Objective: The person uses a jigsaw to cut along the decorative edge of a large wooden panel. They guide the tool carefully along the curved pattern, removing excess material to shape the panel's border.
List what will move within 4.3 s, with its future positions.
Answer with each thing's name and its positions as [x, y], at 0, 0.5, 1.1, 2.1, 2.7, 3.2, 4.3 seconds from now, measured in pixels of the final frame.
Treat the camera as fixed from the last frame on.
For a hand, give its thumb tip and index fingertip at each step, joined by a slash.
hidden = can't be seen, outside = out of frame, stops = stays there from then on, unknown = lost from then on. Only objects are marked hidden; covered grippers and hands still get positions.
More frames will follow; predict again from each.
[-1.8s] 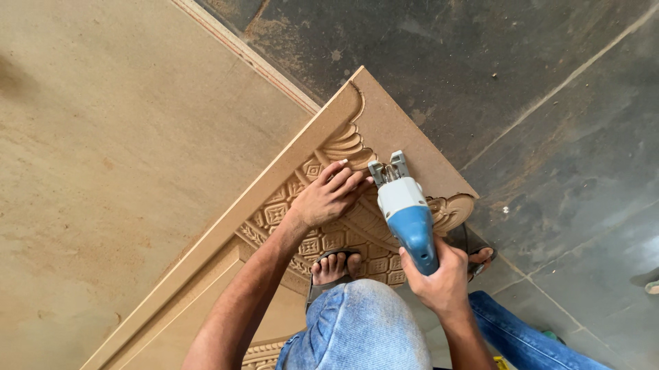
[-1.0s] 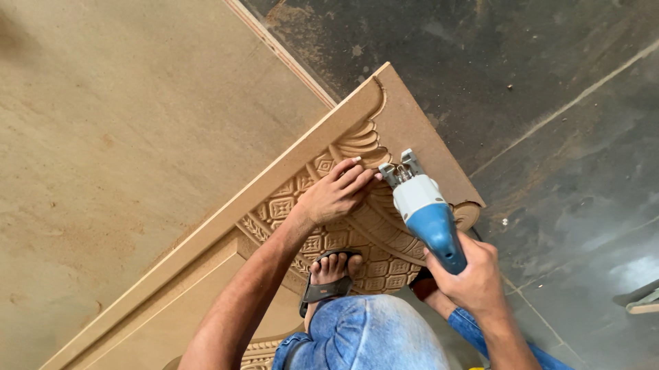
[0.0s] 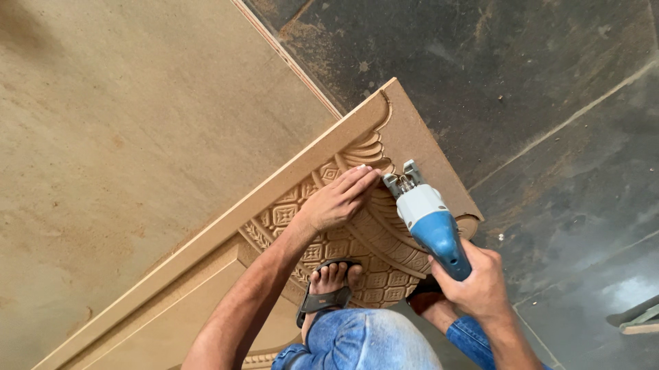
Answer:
blue and grey jigsaw: [430, 220] [436, 215] [446, 216] [461, 206] [466, 206] [471, 201] [475, 195]
left hand: [359, 198]/[375, 176] [360, 199]/[384, 178] [363, 204]/[385, 180] [381, 189]/[382, 180] [378, 188]/[384, 179] [381, 188]/[384, 180] [383, 185]/[384, 178]
right hand: [431, 259]/[437, 249] [443, 259]/[449, 247] [450, 261]/[454, 243] [466, 254]/[469, 242] [469, 255]/[473, 244] [473, 254]/[479, 245] [476, 253]/[478, 241]

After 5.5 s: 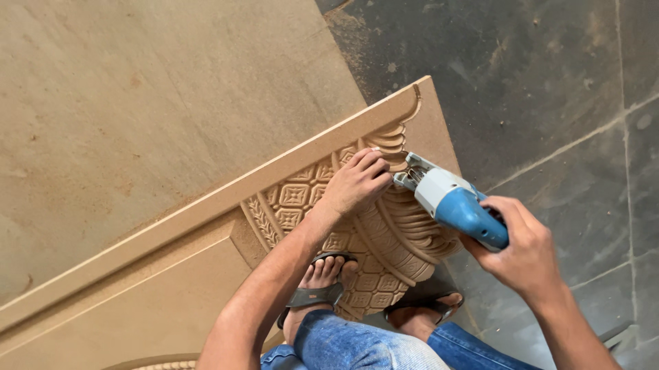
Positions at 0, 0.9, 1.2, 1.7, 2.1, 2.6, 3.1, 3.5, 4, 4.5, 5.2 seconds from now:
blue and grey jigsaw: [455, 203] [454, 189] [459, 186] [458, 178] [489, 185] stops
left hand: [382, 184]/[385, 176] [380, 169]/[381, 164] [381, 166]/[378, 161] [381, 161]/[378, 155] [379, 158]/[377, 154] [299, 182]/[291, 162] [276, 150]/[260, 135] [293, 151]/[278, 136] [299, 148]/[281, 133] [278, 251]/[247, 262] [215, 271]/[191, 266]
right hand: [463, 233]/[483, 203] [441, 233]/[467, 198] [436, 227]/[465, 189] [440, 214]/[477, 182] [449, 241]/[513, 204] [432, 225]/[464, 227] [445, 213]/[436, 209] [468, 211]/[464, 207] [472, 208]/[468, 203] [487, 206]/[499, 199] [495, 208]/[529, 204]

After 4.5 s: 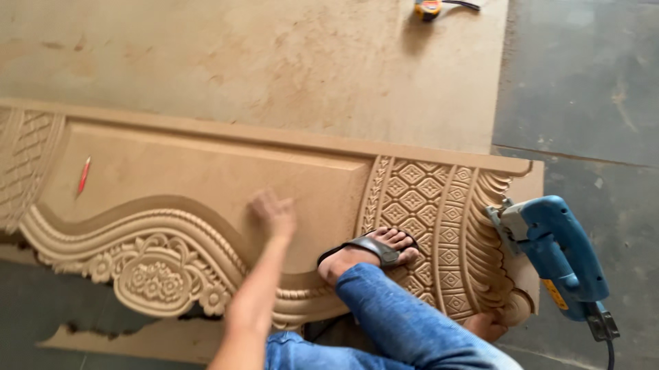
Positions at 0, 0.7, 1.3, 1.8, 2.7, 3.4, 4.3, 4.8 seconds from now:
left hand: [291, 197]/[265, 183] [271, 139]/[257, 128] [303, 60]/[279, 43] [291, 8]/outside [277, 2]/outside outside [273, 25]/[255, 11] outside
right hand: [467, 297]/[476, 310] [477, 288]/[505, 311] [364, 82]/[374, 53] outside outside [302, 51]/[305, 24] outside outside/[308, 12]

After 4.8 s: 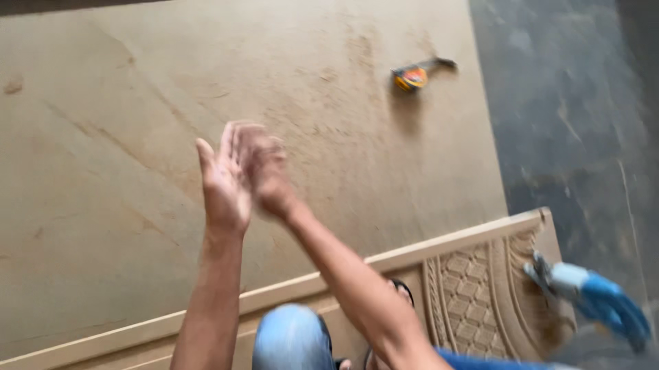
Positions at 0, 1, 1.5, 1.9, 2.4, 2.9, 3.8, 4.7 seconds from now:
blue and grey jigsaw: [592, 298] [592, 298] [592, 298] [592, 298] [592, 298] [592, 298] [537, 309] [539, 317]
left hand: [186, 158]/[215, 132] [564, 181]/[538, 195] [499, 231]/[497, 206] [499, 242]/[498, 216] [498, 237]/[499, 211] [539, 180]/[546, 169] [494, 281]/[492, 273] [492, 281]/[488, 277]
right hand: [255, 147]/[237, 149] [541, 283]/[512, 273] [523, 275]/[540, 268] [495, 285]/[508, 279] [489, 279]/[502, 268] [485, 291]/[502, 278] [574, 324]/[571, 310] [573, 328]/[576, 315]

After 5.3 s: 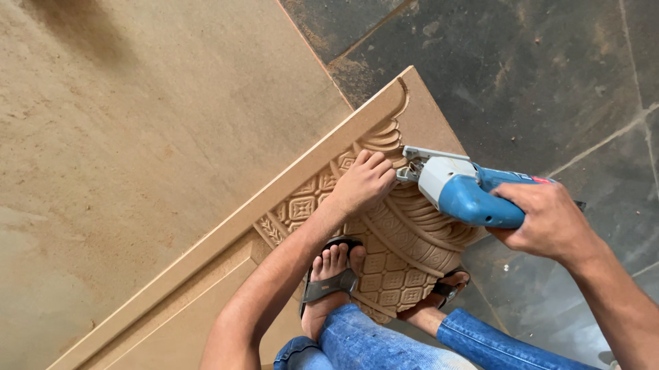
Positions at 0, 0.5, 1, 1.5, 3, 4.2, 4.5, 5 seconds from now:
left hand: [393, 182]/[385, 179] [395, 181]/[386, 177] [393, 179]/[386, 175] [395, 179]/[387, 176] [394, 183]/[402, 140] stops
right hand: [486, 224]/[492, 207] [481, 218]/[492, 203] [479, 210]/[487, 201] [481, 207]/[489, 199] [481, 213]/[484, 197] stops

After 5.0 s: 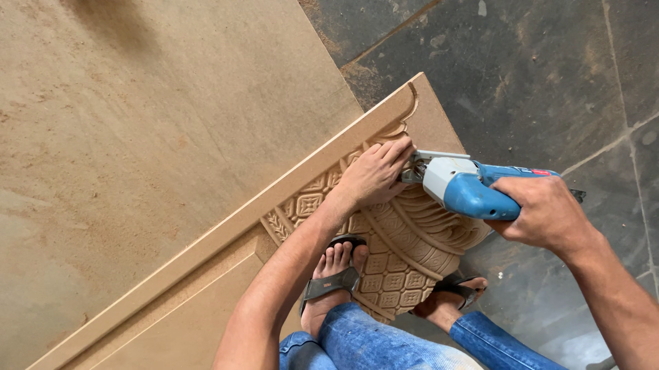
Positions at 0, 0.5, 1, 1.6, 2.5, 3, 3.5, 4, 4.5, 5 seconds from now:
blue and grey jigsaw: [479, 186] [481, 186] [481, 183] [481, 181] [480, 177] [480, 179] [471, 193] stops
left hand: [405, 186]/[410, 144] [405, 189]/[406, 145] [406, 188]/[403, 146] [409, 188]/[409, 145] [404, 190]/[403, 147] [405, 189]/[405, 148] [399, 187]/[412, 145] [395, 180]/[409, 145] [392, 187]/[405, 145] [387, 175]/[408, 144]
right hand: [485, 218]/[491, 200] [487, 209]/[495, 204] [489, 207]/[497, 199] [492, 208]/[499, 194] [485, 204]/[488, 188] [489, 208]/[492, 191] [478, 223]/[488, 212] stops

